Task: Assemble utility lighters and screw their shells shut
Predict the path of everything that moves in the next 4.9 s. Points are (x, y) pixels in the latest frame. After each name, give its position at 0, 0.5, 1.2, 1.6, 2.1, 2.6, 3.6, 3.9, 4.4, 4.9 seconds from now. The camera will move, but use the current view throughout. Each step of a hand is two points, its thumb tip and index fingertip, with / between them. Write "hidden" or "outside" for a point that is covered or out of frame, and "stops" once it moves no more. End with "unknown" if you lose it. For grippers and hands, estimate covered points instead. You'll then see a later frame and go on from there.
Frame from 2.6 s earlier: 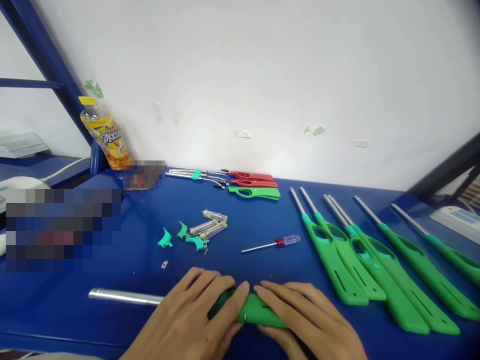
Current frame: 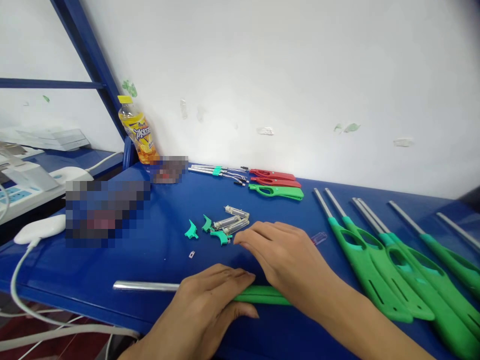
green utility lighter with metal nozzle: (240, 294) (240, 294) (240, 294) (250, 292) stops
small screwdriver with red and purple handle: (313, 241) (313, 241) (313, 241) (313, 241) (313, 241) (313, 241) (313, 241) (313, 241) (313, 241) (318, 252)
tiny silver screw: hidden hidden hidden (314, 296) hidden hidden hidden hidden hidden (298, 294)
left hand: (262, 302)/(267, 283) (261, 303)/(262, 293) (241, 286)/(265, 285) (244, 284)/(265, 279) (250, 281)/(265, 279) (249, 282)/(263, 278) (251, 300)/(264, 276) (251, 302)/(266, 276) stops
right hand: (254, 241)/(236, 246) (248, 240)/(234, 245) (268, 228)/(258, 224) (313, 281)/(299, 270) (300, 286)/(286, 282) (294, 293)/(277, 281) (287, 283)/(277, 284) (288, 282)/(280, 287) (295, 277)/(281, 281) (304, 266)/(301, 265)

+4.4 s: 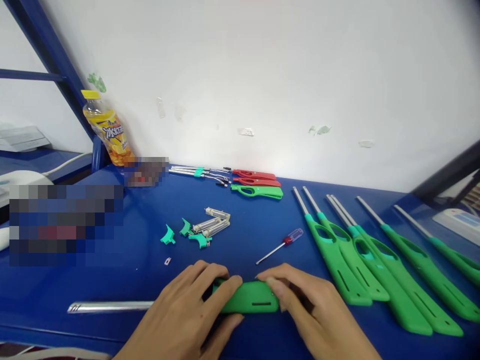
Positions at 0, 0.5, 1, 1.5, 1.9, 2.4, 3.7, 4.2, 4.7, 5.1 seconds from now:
small screwdriver with red and purple handle: (287, 240) (291, 250) (293, 256) (296, 257) (291, 256) (289, 262) hidden hidden (318, 279) (295, 263)
right hand: (272, 276)/(259, 281) (281, 264)/(279, 263) (291, 268)/(280, 255) (292, 265)/(280, 252) (290, 262)/(283, 249) (277, 267)/(295, 294) unknown

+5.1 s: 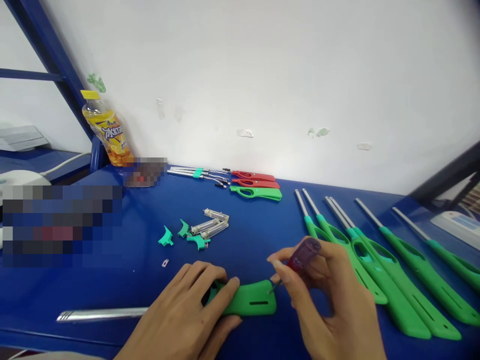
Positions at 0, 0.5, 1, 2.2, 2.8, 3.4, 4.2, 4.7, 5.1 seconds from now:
small screwdriver with red and purple handle: (293, 266) (293, 277) (295, 264) (292, 277) (294, 283) (310, 291) (307, 283) (308, 289) (309, 287)
right hand: (281, 260)/(287, 254) (279, 269)/(301, 247) (283, 257)/(309, 226) (300, 273)/(292, 251) (289, 283)/(302, 276) (325, 284)/(346, 282) (306, 274)/(326, 251) (293, 284)/(318, 274) (304, 281)/(310, 275)

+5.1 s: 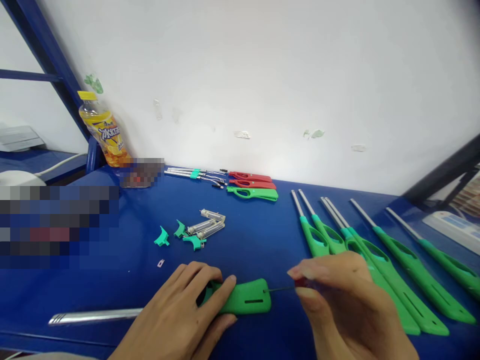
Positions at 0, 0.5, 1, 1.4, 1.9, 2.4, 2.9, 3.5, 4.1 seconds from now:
right hand: (295, 279)/(301, 271) (305, 287)/(297, 266) (312, 270)/(310, 236) (313, 275)/(321, 238) (310, 274)/(312, 248) (301, 274)/(316, 260) (285, 280)/(293, 272) (294, 280)/(304, 271) (303, 265)/(308, 259)

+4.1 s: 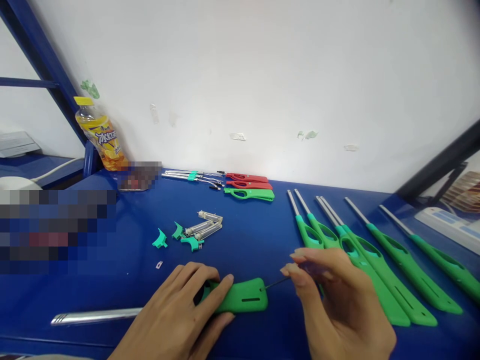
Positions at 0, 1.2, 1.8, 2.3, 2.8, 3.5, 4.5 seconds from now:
green utility lighter with metal nozzle: (218, 297) (221, 299) (211, 301) (200, 304) (206, 290) (211, 303) (212, 293)
small screwdriver with red and purple handle: (295, 272) (299, 288) (274, 248) (252, 248) stops
right hand: (295, 262)/(299, 255) (281, 274)/(303, 273) (284, 261)/(276, 267) (248, 288)/(244, 263) (243, 294)/(242, 281) (231, 307)/(231, 293) (241, 299)/(245, 297)

